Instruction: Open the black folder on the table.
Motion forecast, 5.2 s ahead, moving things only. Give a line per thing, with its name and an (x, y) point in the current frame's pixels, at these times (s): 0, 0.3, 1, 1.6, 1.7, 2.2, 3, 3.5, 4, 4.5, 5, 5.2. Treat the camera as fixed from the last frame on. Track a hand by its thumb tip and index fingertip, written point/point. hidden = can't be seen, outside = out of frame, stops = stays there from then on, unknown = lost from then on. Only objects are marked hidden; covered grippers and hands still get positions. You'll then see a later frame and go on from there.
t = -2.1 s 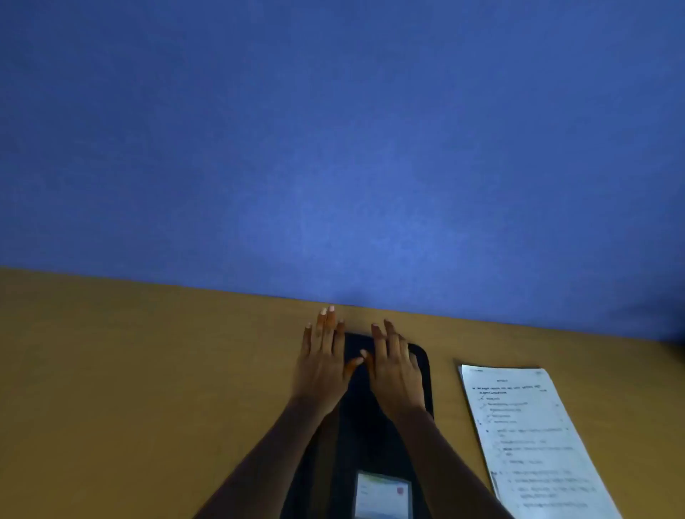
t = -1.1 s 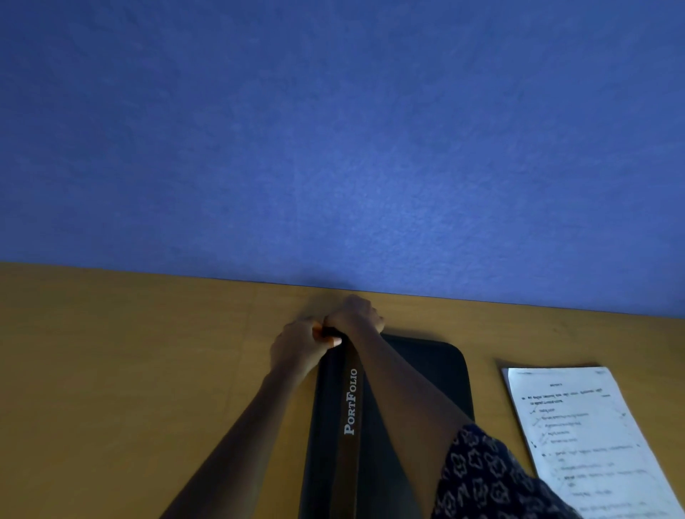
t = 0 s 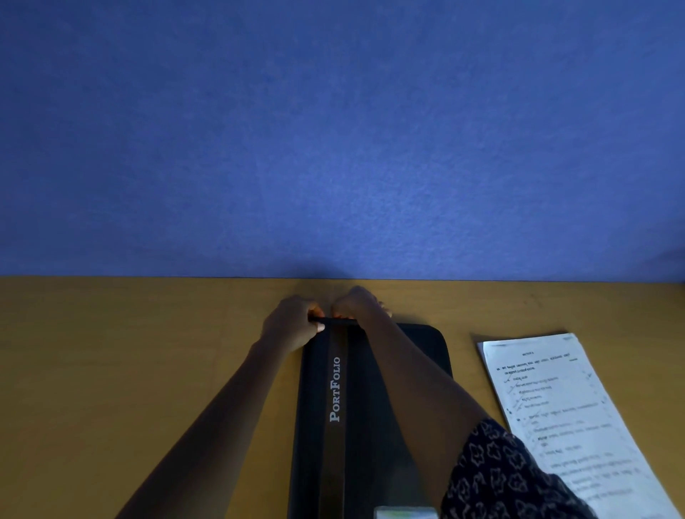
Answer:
black zippered portfolio folder: (372, 449) (371, 448) (371, 446) (363, 436) (362, 435) (353, 428) (345, 438) (344, 434) (345, 432) (353, 429) (365, 433) (366, 433)
left hand: (324, 324)/(321, 315) (321, 323)/(320, 314) (321, 322)/(321, 318) (300, 326)/(302, 323) (313, 324)/(314, 317) (378, 322)/(374, 319) (458, 475)/(470, 457) (473, 515)/(470, 511) outside outside outside outside
right hand: (335, 314)/(356, 303) (317, 310)/(341, 303) (359, 316)/(369, 309) (432, 336)/(433, 336) (437, 337)/(427, 332) (444, 367)/(436, 357) outside/(471, 517) outside outside outside outside outside

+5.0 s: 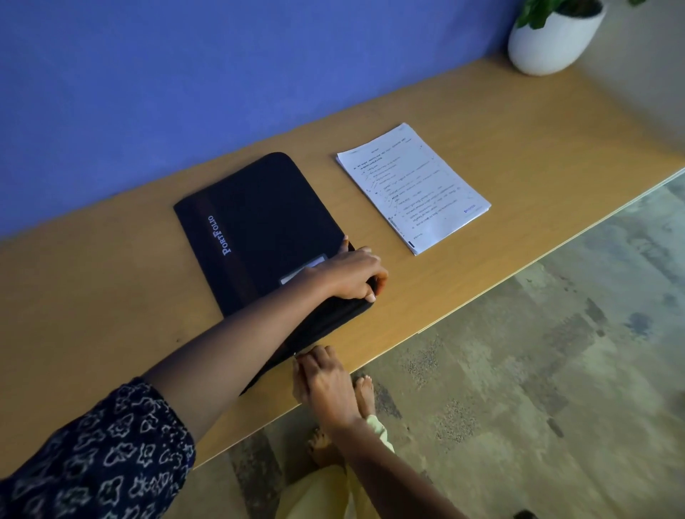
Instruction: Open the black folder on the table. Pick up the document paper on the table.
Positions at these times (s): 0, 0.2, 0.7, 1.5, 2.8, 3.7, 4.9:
black zippered portfolio folder: (273, 251) (274, 252) (274, 257) (273, 257) (248, 277) (211, 300) (199, 303)
left hand: (377, 296)/(375, 294) (375, 300)/(372, 298) (376, 304)/(378, 297) (332, 259)/(320, 244) (146, 257)/(141, 244) (46, 411)/(41, 405) (315, 237)/(307, 223)
right hand: (296, 367)/(294, 368) (272, 384)/(269, 382) (266, 407)/(264, 400) (373, 287)/(376, 278) (307, 310)/(311, 291) (320, 319)/(314, 300) (413, 221)/(414, 209)

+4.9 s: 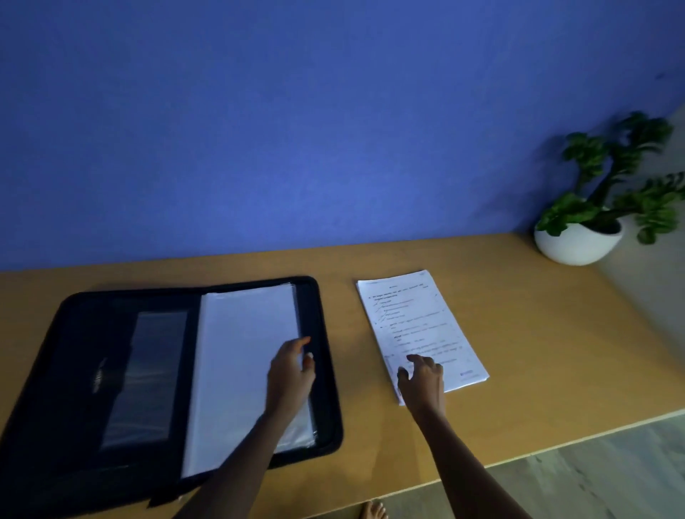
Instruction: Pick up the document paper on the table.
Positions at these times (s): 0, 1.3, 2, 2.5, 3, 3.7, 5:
stack of printed white papers: (418, 330) (423, 303) (430, 290) (423, 289) (424, 292) (407, 302) (445, 316)
left hand: (307, 360)/(306, 342) (393, 316)/(389, 311) (390, 303)/(389, 285) (382, 300)/(379, 288) (381, 300)/(386, 285) (364, 320)/(368, 313) (387, 303)/(386, 292)
right hand: (405, 371)/(411, 357) (457, 316)/(460, 307) (457, 314)/(459, 298) (456, 307)/(458, 288) (455, 309)/(454, 295) (464, 295)/(455, 297) (495, 311)/(488, 306)

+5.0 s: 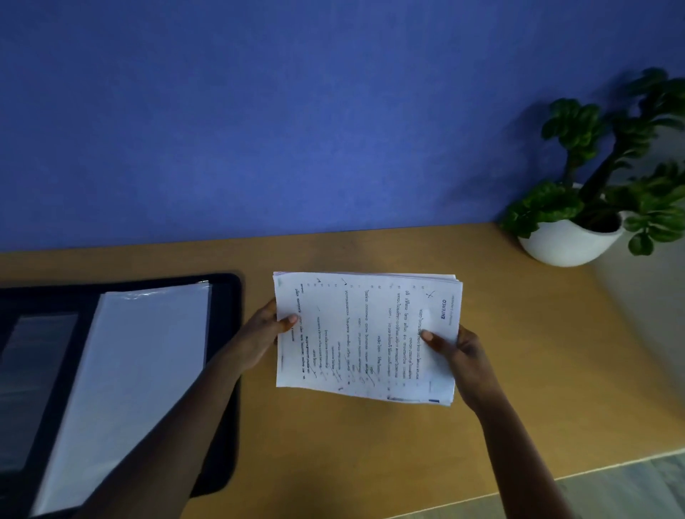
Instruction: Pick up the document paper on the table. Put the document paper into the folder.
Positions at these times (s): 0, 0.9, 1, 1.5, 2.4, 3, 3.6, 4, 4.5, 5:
black zippered portfolio folder: (70, 391) (70, 391) (70, 391) (70, 391) (46, 403) (23, 414) outside outside (9, 427) (9, 427)
stack of printed white papers: (366, 337) (363, 310) (357, 315) (321, 332) (358, 316) (330, 349) (292, 407) (291, 435) (299, 430) (288, 434)
left hand: (299, 317)/(303, 303) (286, 300)/(291, 294) (283, 296)/(289, 289) (249, 312)/(253, 313) (236, 351)/(209, 332) (192, 469)/(189, 429) outside outside (120, 514)/(103, 510) outside/(87, 490)
right hand: (426, 336)/(420, 327) (417, 330)/(411, 322) (413, 328)/(406, 323) (376, 335)/(368, 333) (400, 341)/(397, 336) (363, 386)/(370, 374) (322, 458)/(337, 445) (319, 490)/(332, 477) (332, 481)/(343, 470) (328, 479)/(334, 471)

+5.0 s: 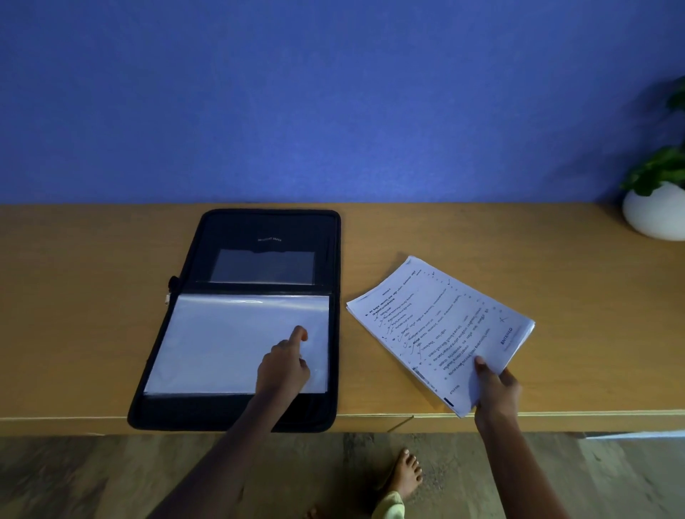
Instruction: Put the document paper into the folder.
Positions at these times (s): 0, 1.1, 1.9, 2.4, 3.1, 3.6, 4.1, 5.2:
stack of printed white papers: (439, 330) (392, 330) (381, 327) (387, 332) (386, 363) (381, 383) (377, 372) (371, 368)
left hand: (296, 360)/(302, 343) (314, 365)/(300, 340) (315, 367)/(300, 339) (312, 366)/(298, 340) (321, 387)/(309, 365) (331, 335)/(310, 328) (317, 300)/(316, 304) (303, 379)/(294, 387)
right hand: (477, 360)/(479, 359) (439, 351)/(436, 348) (441, 343)/(437, 332) (448, 346)/(442, 337) (432, 384)/(428, 381) (427, 404)/(421, 402) (433, 386)/(427, 391) (423, 379)/(418, 377)

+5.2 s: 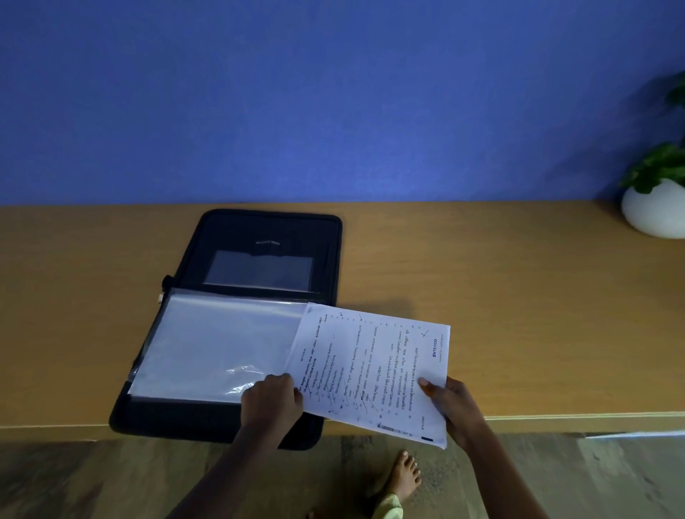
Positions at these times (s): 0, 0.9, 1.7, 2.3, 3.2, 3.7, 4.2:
black zippered portfolio folder: (246, 300) (236, 313) (220, 317) (220, 315) (236, 315) (243, 309) (254, 309)
stack of printed white papers: (367, 371) (279, 361) (221, 356) (218, 357) (218, 357) (255, 349) (300, 326)
left hand: (296, 384)/(287, 392) (294, 394)/(287, 395) (300, 456)/(289, 440) (295, 428)/(293, 416) (143, 371)/(118, 373) (177, 395)/(172, 414) (286, 404)/(296, 418)
right hand: (420, 383)/(415, 380) (344, 366)/(346, 365) (300, 375)/(289, 377) (294, 394)/(288, 388) (300, 440)/(304, 443) (369, 393)/(368, 391) (361, 386)/(356, 387)

